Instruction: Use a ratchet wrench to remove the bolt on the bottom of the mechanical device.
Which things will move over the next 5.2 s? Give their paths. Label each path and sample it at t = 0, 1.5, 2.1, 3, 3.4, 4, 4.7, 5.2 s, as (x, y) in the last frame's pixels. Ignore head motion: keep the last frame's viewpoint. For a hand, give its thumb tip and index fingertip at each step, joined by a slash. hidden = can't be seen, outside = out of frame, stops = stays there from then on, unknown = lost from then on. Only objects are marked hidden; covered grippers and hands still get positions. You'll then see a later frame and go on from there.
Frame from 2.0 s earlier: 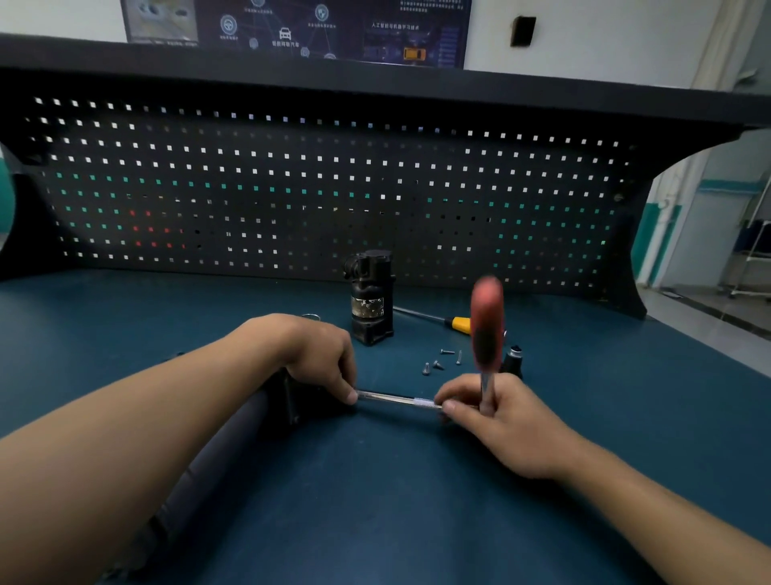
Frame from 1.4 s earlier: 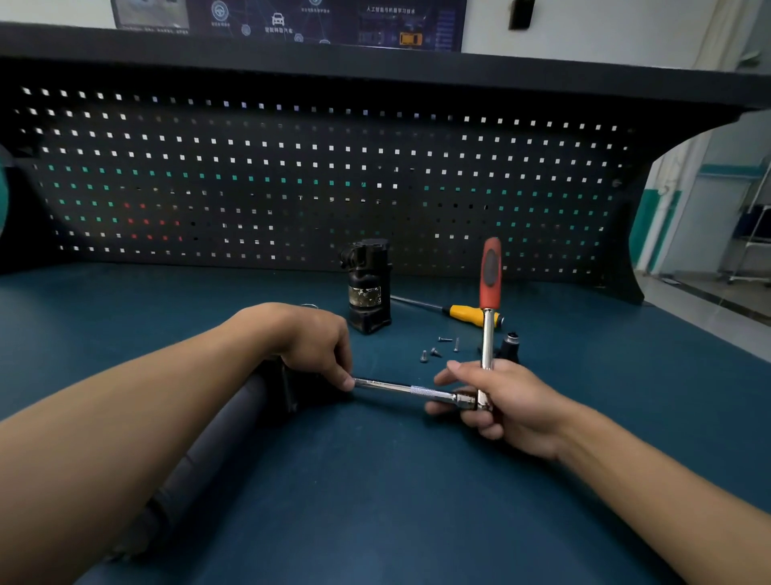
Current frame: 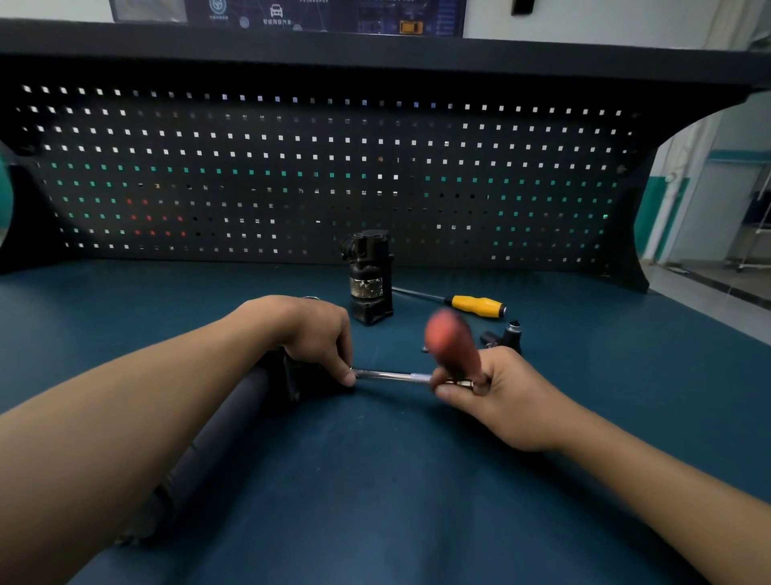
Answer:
red-handled ratchet wrench with extension bar: (472, 376) (487, 377) (489, 355) (492, 348) (488, 352) (489, 348) (480, 363) (480, 356)
right hand: (439, 388)/(439, 400) (439, 385)/(434, 387) (432, 388)/(437, 387) (444, 364)/(447, 379) (439, 392)/(441, 390) (438, 379)/(432, 374) (435, 387)/(434, 395) (432, 384)/(431, 400)

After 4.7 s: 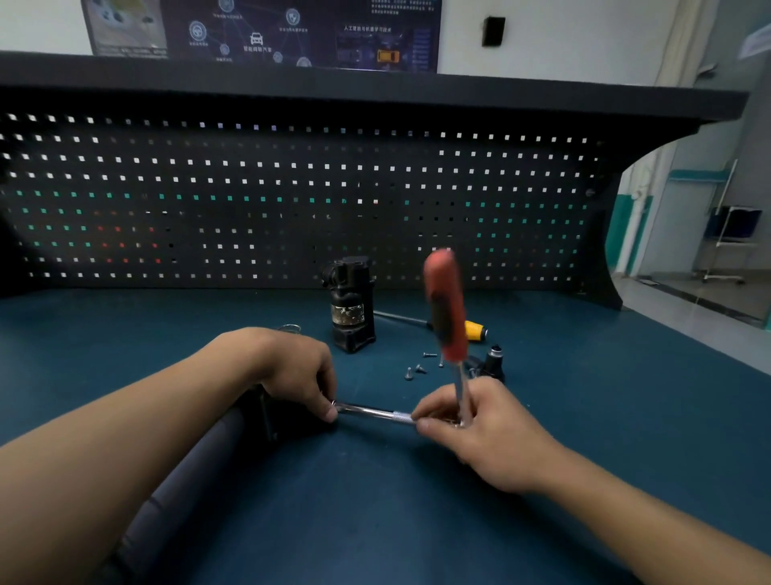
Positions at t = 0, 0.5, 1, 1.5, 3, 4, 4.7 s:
red-handled ratchet wrench with extension bar: (463, 392) (463, 385) (472, 378) (451, 421) (469, 365) (443, 412) (464, 382)
right hand: (418, 420)/(418, 428) (416, 417)/(415, 433) (420, 412)/(420, 417) (425, 422)/(410, 435) (426, 378)/(424, 399) (416, 421)/(411, 432) (413, 414)/(412, 415)

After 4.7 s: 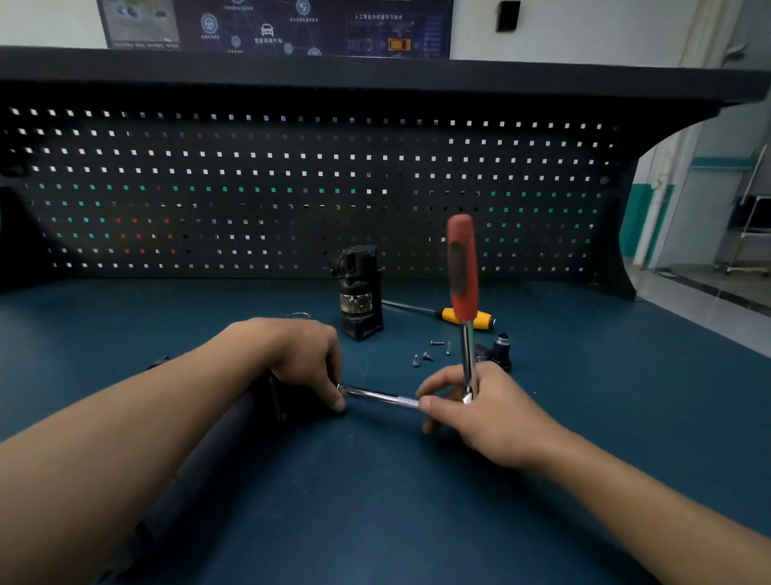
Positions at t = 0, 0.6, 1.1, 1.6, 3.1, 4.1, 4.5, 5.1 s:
red-handled ratchet wrench with extension bar: (470, 368) (461, 376) (476, 366) (480, 364) (497, 356) (472, 368) stops
left hand: (346, 407)/(332, 391) (347, 407)/(332, 393) (314, 406)/(325, 392) (308, 376)/(329, 387) (326, 351)/(331, 352) (290, 363)/(313, 363) stops
right hand: (418, 398)/(417, 399) (419, 382)/(424, 405) (430, 371)/(419, 400) (439, 363)/(431, 395) (458, 356)/(454, 393) (431, 382)/(443, 417) (436, 377)/(445, 413) (435, 378)/(447, 409)

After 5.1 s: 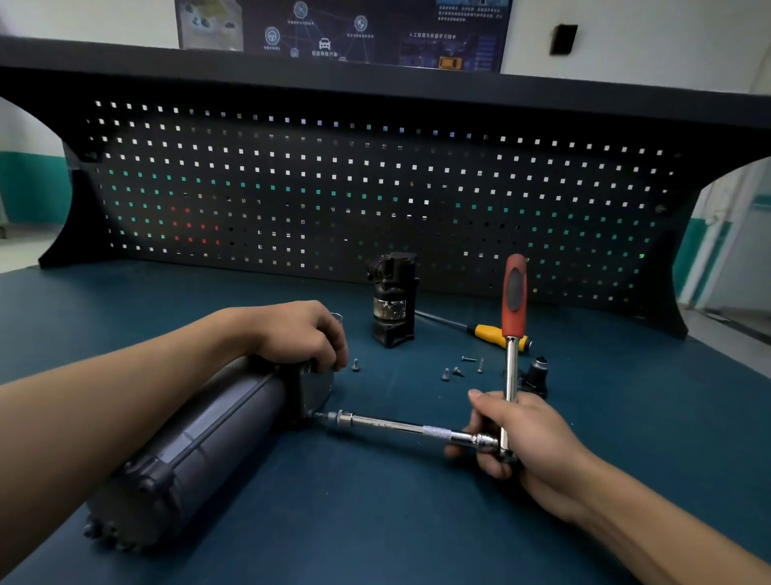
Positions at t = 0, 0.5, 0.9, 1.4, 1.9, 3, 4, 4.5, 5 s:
red-handled ratchet wrench with extension bar: (511, 386) (509, 396) (506, 439) (491, 385) (491, 390) (493, 390) (491, 394) (486, 431) (492, 386)
left hand: (324, 362)/(344, 367) (325, 358)/(341, 368) (350, 367)/(351, 364) (387, 427)/(388, 424) (385, 430)/(382, 417) (388, 432)/(378, 429) (382, 437)/(369, 433) (386, 430)/(375, 431) (384, 437)/(372, 434)
right hand: (467, 394)/(479, 428) (454, 403)/(463, 440) (450, 416)/(457, 434) (451, 381)/(438, 422) (436, 428)/(434, 417) (435, 407)/(435, 419) (433, 426)/(441, 426) (446, 419)/(437, 425) (441, 401)/(438, 421)

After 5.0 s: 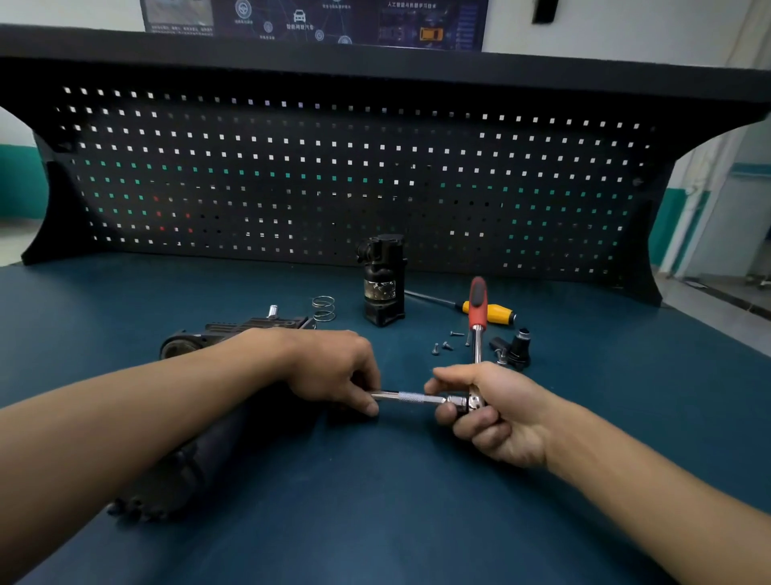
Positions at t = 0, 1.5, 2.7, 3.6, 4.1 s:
red-handled ratchet wrench with extension bar: (477, 356) (476, 372) (478, 370) (479, 358) (475, 383)
right hand: (431, 372)/(429, 390) (430, 384)/(422, 398) (429, 379)/(432, 407) (436, 368)/(427, 394) (422, 386)/(427, 410)

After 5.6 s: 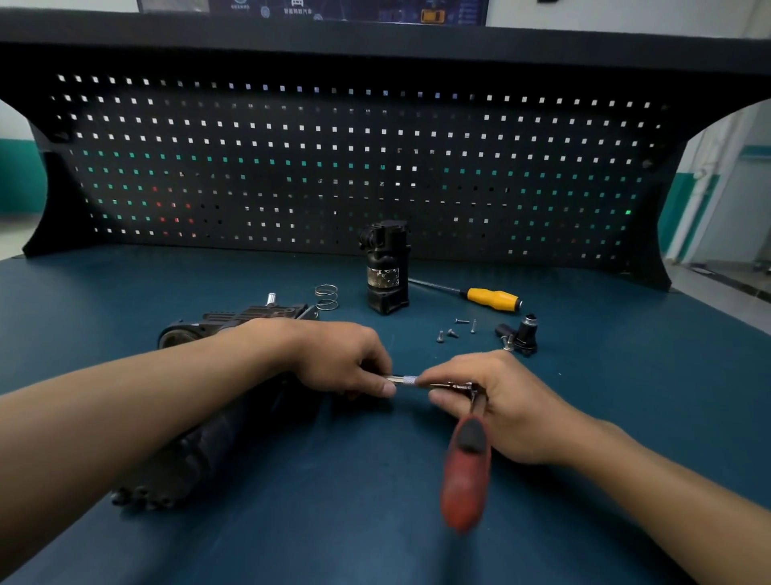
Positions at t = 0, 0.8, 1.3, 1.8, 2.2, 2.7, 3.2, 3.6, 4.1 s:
red-handled ratchet wrench with extension bar: (477, 406) (483, 346) (482, 371) (484, 363) (483, 343) (483, 404) (483, 342) (488, 340) (480, 363)
right hand: (433, 395)/(416, 375) (439, 369)/(426, 374) (455, 376)/(434, 391) (440, 385)/(423, 395) (441, 367)/(436, 383) (443, 378)/(424, 378) (439, 346)/(431, 382) (454, 339)/(436, 379) (436, 360)/(445, 394)

